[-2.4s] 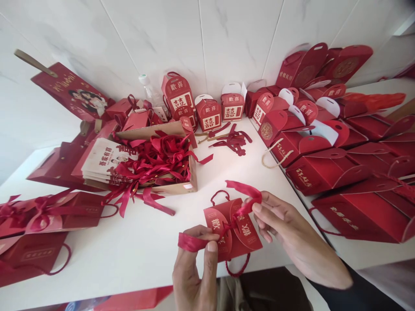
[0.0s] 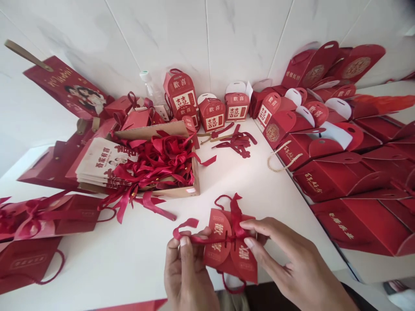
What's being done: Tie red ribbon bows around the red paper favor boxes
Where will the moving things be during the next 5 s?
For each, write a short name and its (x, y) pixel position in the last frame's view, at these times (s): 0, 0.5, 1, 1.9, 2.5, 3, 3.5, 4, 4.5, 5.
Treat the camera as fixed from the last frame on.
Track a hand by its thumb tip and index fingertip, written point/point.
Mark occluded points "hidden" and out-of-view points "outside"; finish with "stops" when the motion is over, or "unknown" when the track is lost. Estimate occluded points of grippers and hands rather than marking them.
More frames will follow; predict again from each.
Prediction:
red favor box with gold characters and cord handles: (231, 244) (239, 240) (239, 237) (240, 237) (241, 236) (243, 237) (243, 239) (239, 236) (240, 237) (247, 238)
red satin ribbon: (230, 238) (234, 239) (236, 234) (239, 234) (240, 235) (242, 238) (240, 237) (248, 240) (245, 241) (242, 239)
left hand: (185, 236)/(184, 238) (196, 251)/(195, 247) (217, 243)/(219, 236) (222, 240)/(222, 229) (219, 239)/(223, 228) (205, 242)/(211, 238) (205, 234)/(199, 227) (240, 254)/(245, 247) (247, 260)/(252, 267) (223, 241)/(232, 237)
right hand: (252, 235)/(243, 228) (256, 233)/(252, 235) (253, 230)/(245, 238) (256, 236)/(251, 241) (259, 234)/(257, 244) (259, 225)/(254, 227) (273, 225)/(268, 220) (264, 251)/(254, 261) (266, 251)/(246, 256) (274, 235)/(265, 234)

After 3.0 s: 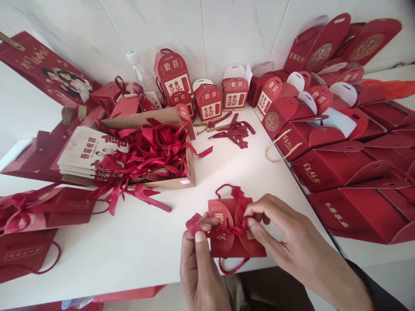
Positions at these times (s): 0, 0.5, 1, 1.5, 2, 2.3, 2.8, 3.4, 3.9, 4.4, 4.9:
red satin ribbon: (235, 229) (233, 228) (240, 232) (238, 233) (235, 230) (228, 231) (225, 211) (233, 221) (233, 219) (234, 220) (236, 220)
left hand: (198, 234)/(204, 229) (198, 226)/(192, 218) (232, 246)/(237, 238) (239, 252)/(244, 258) (215, 233)/(225, 229) (224, 230)/(233, 226) (247, 240)/(257, 226) (234, 220)/(243, 231) (236, 215)/(246, 223) (227, 211)/(239, 222) (237, 217)/(242, 222)
right hand: (253, 216)/(248, 218) (267, 216)/(262, 212) (257, 242)/(246, 252) (258, 242)/(238, 247) (268, 226)/(258, 225) (270, 227)/(262, 227) (257, 237)/(245, 246) (253, 224)/(238, 218) (250, 219)/(236, 211) (248, 225)/(242, 212) (247, 213)/(247, 223)

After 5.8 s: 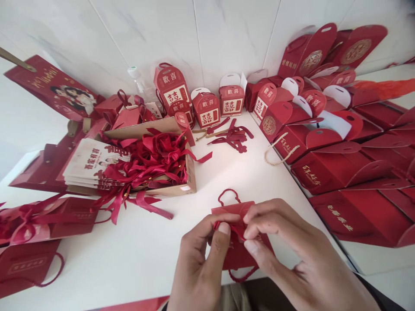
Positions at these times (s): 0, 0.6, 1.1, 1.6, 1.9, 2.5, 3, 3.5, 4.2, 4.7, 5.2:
red favor box with gold characters and cord handles: (239, 236) (241, 236) (244, 237) (245, 238) (245, 239) (246, 238) (246, 237) (246, 239) (239, 227) (239, 227) (241, 224)
red satin ribbon: (237, 229) (240, 233) (242, 232) (240, 235) (240, 234) (243, 236) (244, 232) (244, 235) (238, 229) (238, 226) (239, 222)
left hand: (232, 221)/(240, 219) (237, 235)/(237, 228) (225, 231)/(239, 224) (225, 236)/(222, 245) (227, 235)/(233, 232) (223, 242)/(224, 250) (219, 244)/(218, 255) (208, 238)/(211, 237) (213, 230)/(214, 238) (213, 233)/(206, 225) (210, 235)/(204, 221)
right hand: (255, 233)/(250, 241) (257, 229)/(239, 218) (253, 230)/(239, 219) (250, 226)/(247, 236) (250, 225)/(248, 235) (266, 219)/(263, 216) (269, 218)/(264, 213) (265, 217)/(260, 213) (266, 213)/(260, 211) (259, 208)/(255, 206) (261, 201)/(259, 204)

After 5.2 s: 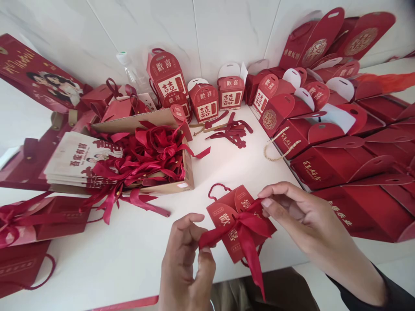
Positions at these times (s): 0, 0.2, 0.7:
left hand: (208, 235)/(202, 220) (213, 230)/(205, 217) (216, 227)/(217, 234)

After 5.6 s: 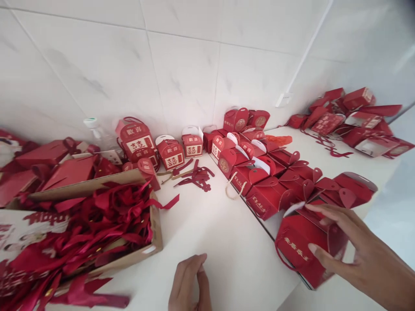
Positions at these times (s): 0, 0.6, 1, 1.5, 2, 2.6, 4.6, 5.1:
red favor box with rounded flaps and cord handles: (309, 242) (205, 256) (205, 254) (211, 251) (217, 250) (197, 282) (199, 281) (201, 280)
red satin ribbon: hidden hidden hidden (163, 208) (196, 208) (256, 210) hidden (239, 281)
right hand: (312, 238)/(309, 207) (216, 256)/(210, 226) (195, 186)/(197, 183) (167, 200)/(166, 195) unknown

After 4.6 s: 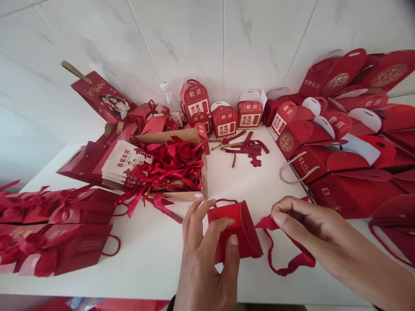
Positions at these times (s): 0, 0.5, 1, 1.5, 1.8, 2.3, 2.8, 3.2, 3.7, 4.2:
red satin ribbon: hidden (278, 250) (262, 232) (279, 209) (279, 208) (280, 208) (279, 208) (277, 208) (207, 232) (209, 229)
left hand: (224, 234)/(233, 224) (231, 230)/(240, 219) (226, 232)/(235, 239) (210, 237)/(199, 220) (209, 238)/(198, 221) (208, 238)/(198, 221) (210, 237)/(198, 220) (209, 223)/(212, 235) (144, 239)/(144, 248) (197, 246)/(205, 250)

